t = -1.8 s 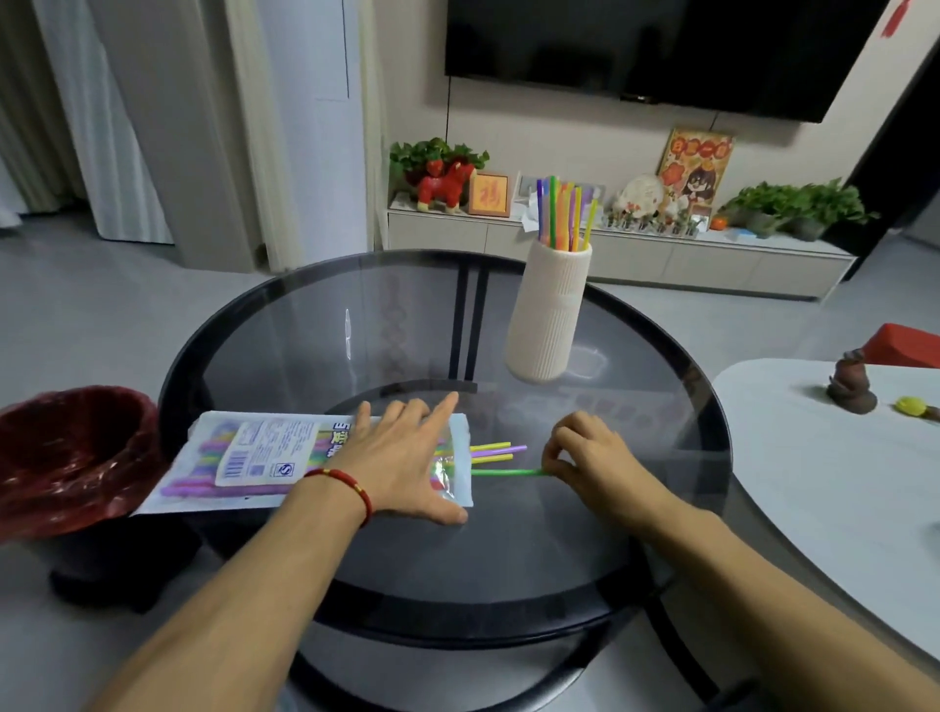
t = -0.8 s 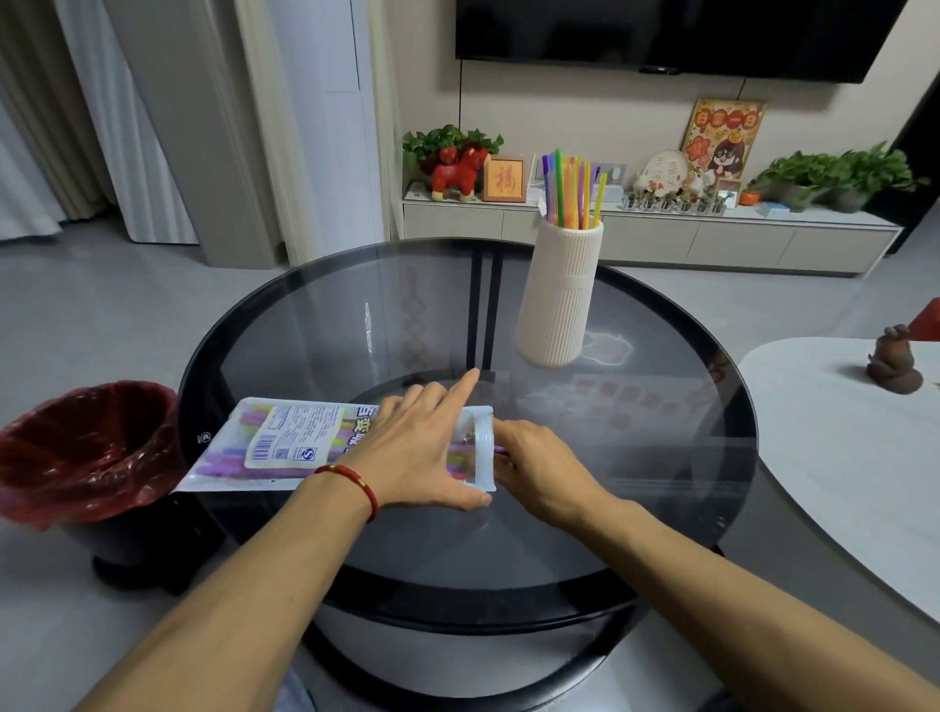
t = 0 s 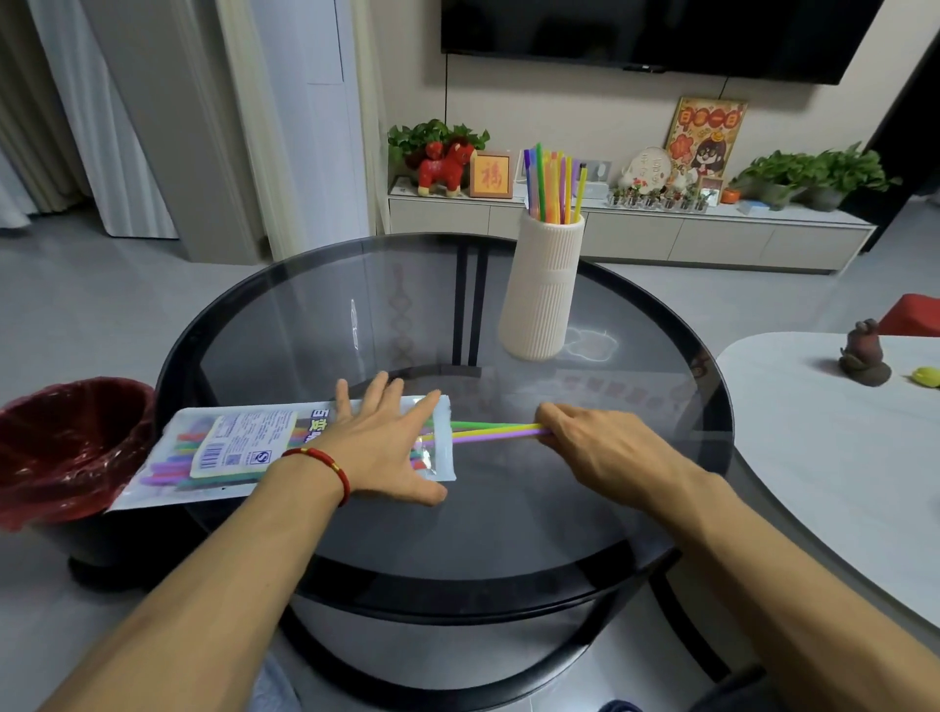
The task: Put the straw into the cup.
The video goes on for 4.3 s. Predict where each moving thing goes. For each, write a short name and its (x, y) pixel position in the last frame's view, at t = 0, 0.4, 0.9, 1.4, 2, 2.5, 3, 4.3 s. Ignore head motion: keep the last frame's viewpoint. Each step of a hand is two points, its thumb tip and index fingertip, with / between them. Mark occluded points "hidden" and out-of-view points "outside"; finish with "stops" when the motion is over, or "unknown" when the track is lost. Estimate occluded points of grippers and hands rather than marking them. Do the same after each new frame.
plastic straw wrapper: (291, 449) (293, 452) (308, 462) (289, 467) (294, 468) (303, 468) (301, 466) (296, 461)
bunch of green, yellow and purple straws: (477, 432) (500, 414) (595, 388) (624, 302) (622, 320) (661, 87) (574, 159) hidden
left hand: (446, 488)/(441, 385) (477, 425)/(461, 418) (494, 433)/(479, 417) (479, 444)/(470, 416) (488, 444)/(477, 416) (492, 430)/(487, 402) (488, 429)/(485, 401) (432, 512)/(431, 384)
right hand: (536, 427)/(553, 431) (570, 408)/(576, 361) (562, 390)/(549, 401) (584, 323)/(591, 354) (574, 336)/(577, 367) (609, 126)/(603, 162) (552, 100)/(599, 89) (534, 246)/(533, 223)

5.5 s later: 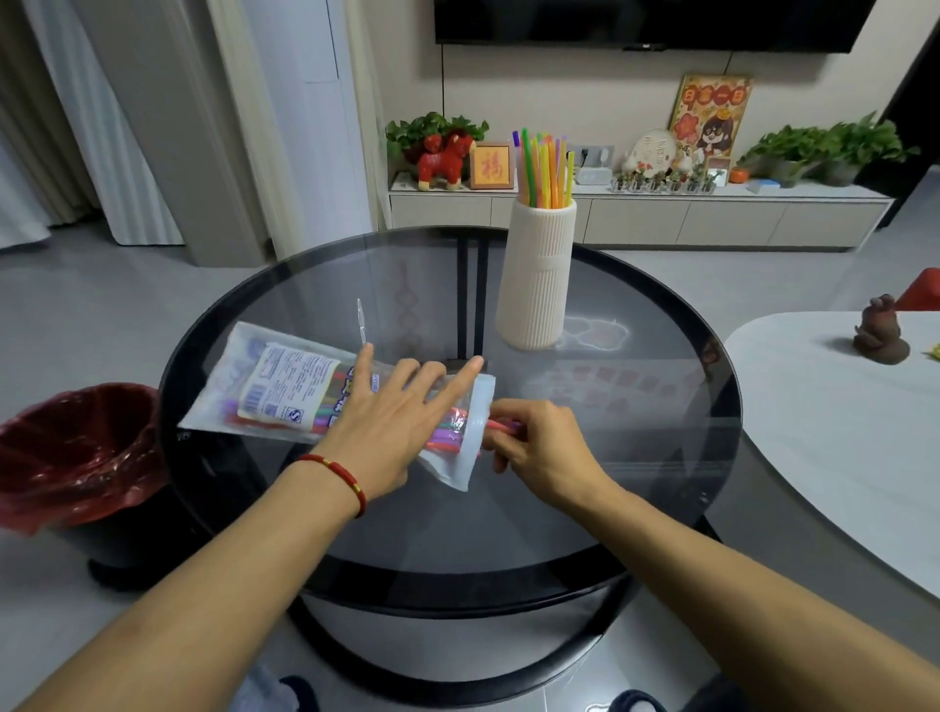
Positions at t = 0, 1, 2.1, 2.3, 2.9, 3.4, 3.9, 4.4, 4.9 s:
plastic straw wrapper: (338, 402) (310, 412) (301, 412) (305, 415) (302, 411) (303, 411) (296, 411) (305, 413) (325, 372)
bunch of red, teal, purple and yellow straws: (463, 426) (559, 416) (634, 329) (576, 325) (647, 50) (553, 131) hidden hidden hidden
left hand: (390, 444)/(473, 352) (465, 433)/(465, 350) (510, 443)/(493, 389) (477, 425)/(472, 388) (472, 418)/(474, 381) (468, 415)/(472, 380) (471, 425)/(468, 373) (401, 477)/(417, 362) (417, 435)/(464, 366)
right hand: (484, 425)/(472, 427) (672, 394)/(656, 390) (581, 335)/(574, 371) (548, 347)/(559, 379) (593, 73)/(585, 140) (513, 89)/(557, 114) (519, 113)/(529, 104) (502, 326)/(494, 322) (495, 430)/(485, 413)

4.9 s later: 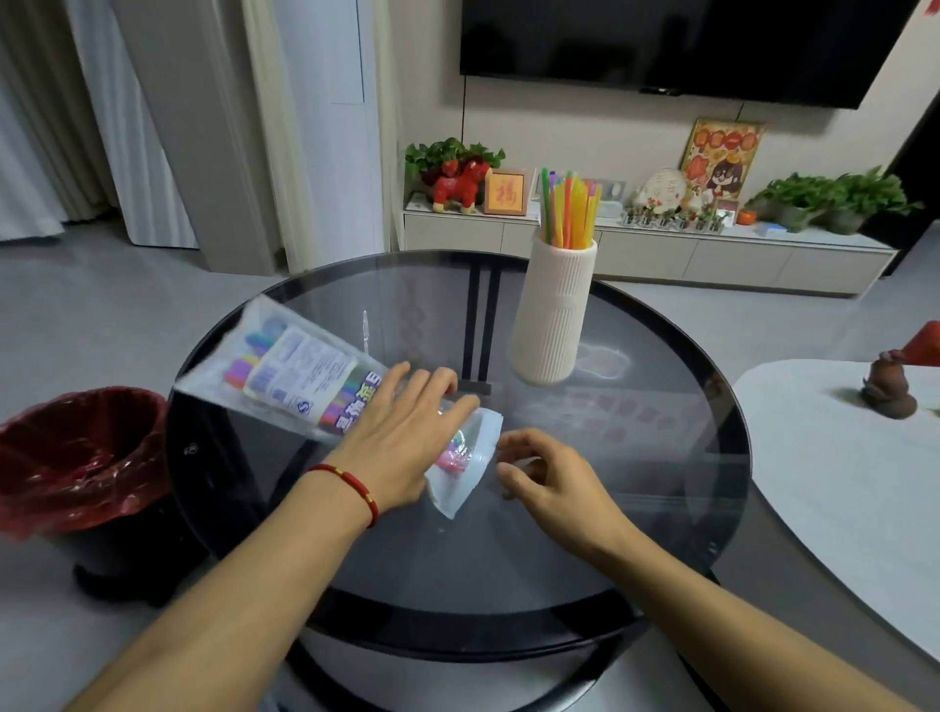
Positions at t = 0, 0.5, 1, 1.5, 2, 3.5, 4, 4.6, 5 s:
plastic straw wrapper: (338, 396) (364, 407) (347, 435) (330, 432) (305, 445) stops
bunch of purple, pink and red straws: hidden (463, 457) (480, 459) (476, 445) (515, 451) (644, 321) (660, 117) (569, 145) (560, 224)
left hand: (424, 465)/(476, 399) (433, 476)/(487, 393) (430, 485)/(461, 382) (406, 476)/(447, 381) (482, 456)/(469, 439) (490, 475)/(482, 441) stops
right hand: (504, 466)/(495, 447) (502, 454)/(485, 471) (536, 447)/(527, 454) (520, 440)/(551, 470) (598, 433)/(598, 468) (588, 334)/(577, 375) (600, 165)/(588, 197) (549, 163)/(564, 187) (542, 175)/(549, 159)

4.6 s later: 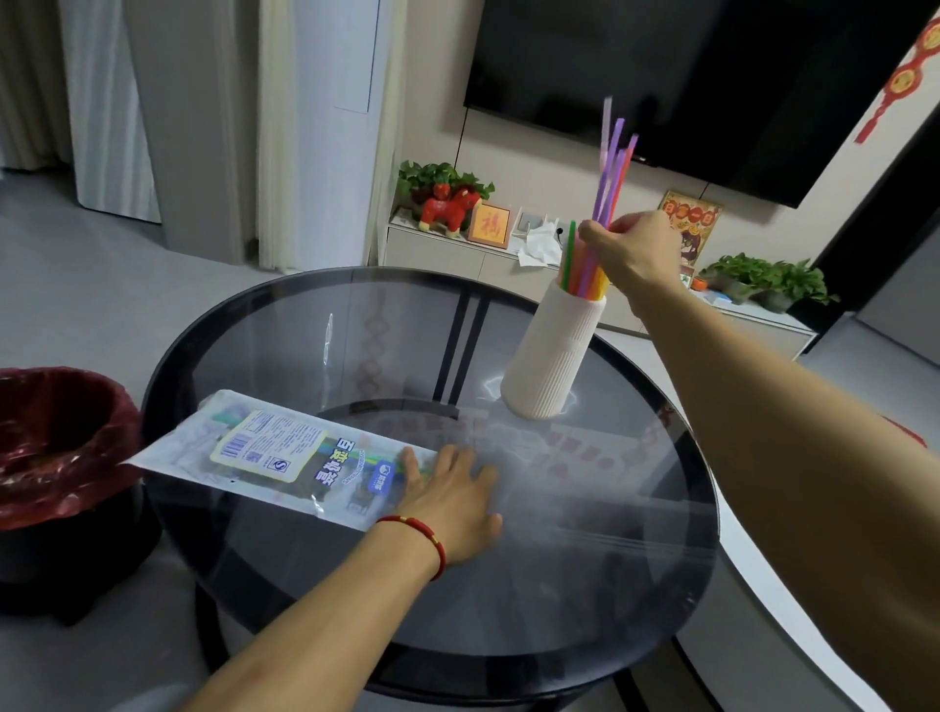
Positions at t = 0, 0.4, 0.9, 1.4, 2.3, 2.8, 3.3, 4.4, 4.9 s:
plastic straw wrapper: (305, 462) (306, 460) (301, 462) (351, 418) (431, 322) (327, 455) (368, 462) (329, 449) (328, 450)
bunch of purple, pink and red straws: (602, 208) (581, 277) hidden hidden hidden hidden hidden hidden hidden
bunch of green, yellow and blue straws: hidden hidden (439, 489) (475, 482) (471, 473) (518, 481) (664, 468) (691, 188) (603, 216)
left hand: (491, 506)/(483, 475) (491, 502)/(484, 469) (426, 564)/(434, 427) (430, 491)/(505, 421) (489, 419)/(576, 421) (385, 512)/(444, 402) (549, 481)/(535, 474) (481, 442)/(468, 409) (472, 434)/(459, 408)
right hand: (582, 221)/(590, 244) (574, 231)/(577, 216) (604, 321)/(587, 317) (517, 473)/(485, 472) (486, 481)/(477, 484) (625, 483)/(618, 484) (752, 451)/(723, 430) (641, 222)/(625, 246) (593, 203)/(666, 145)

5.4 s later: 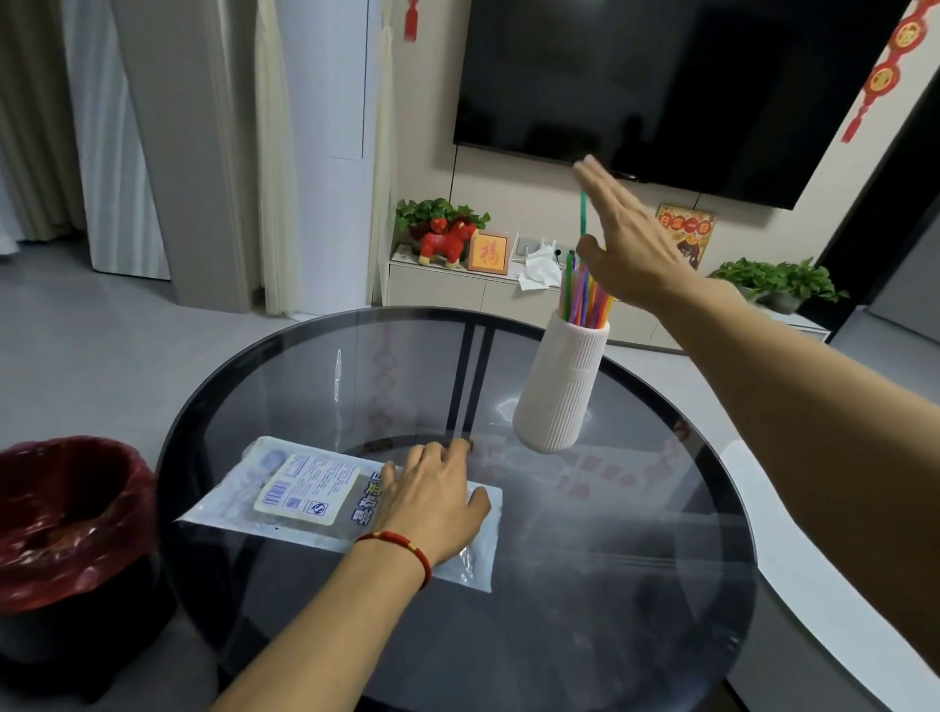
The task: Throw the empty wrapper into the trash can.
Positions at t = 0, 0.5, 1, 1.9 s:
plastic straw wrapper: (345, 506) (349, 508) (328, 519) outside
left hand: (480, 481)/(466, 446) (488, 588)/(470, 473) (424, 583)/(461, 470) outside
right hand: (589, 240)/(579, 169) (577, 274)/(573, 246) (481, 493)/(472, 492) (30, 540)/(50, 522)

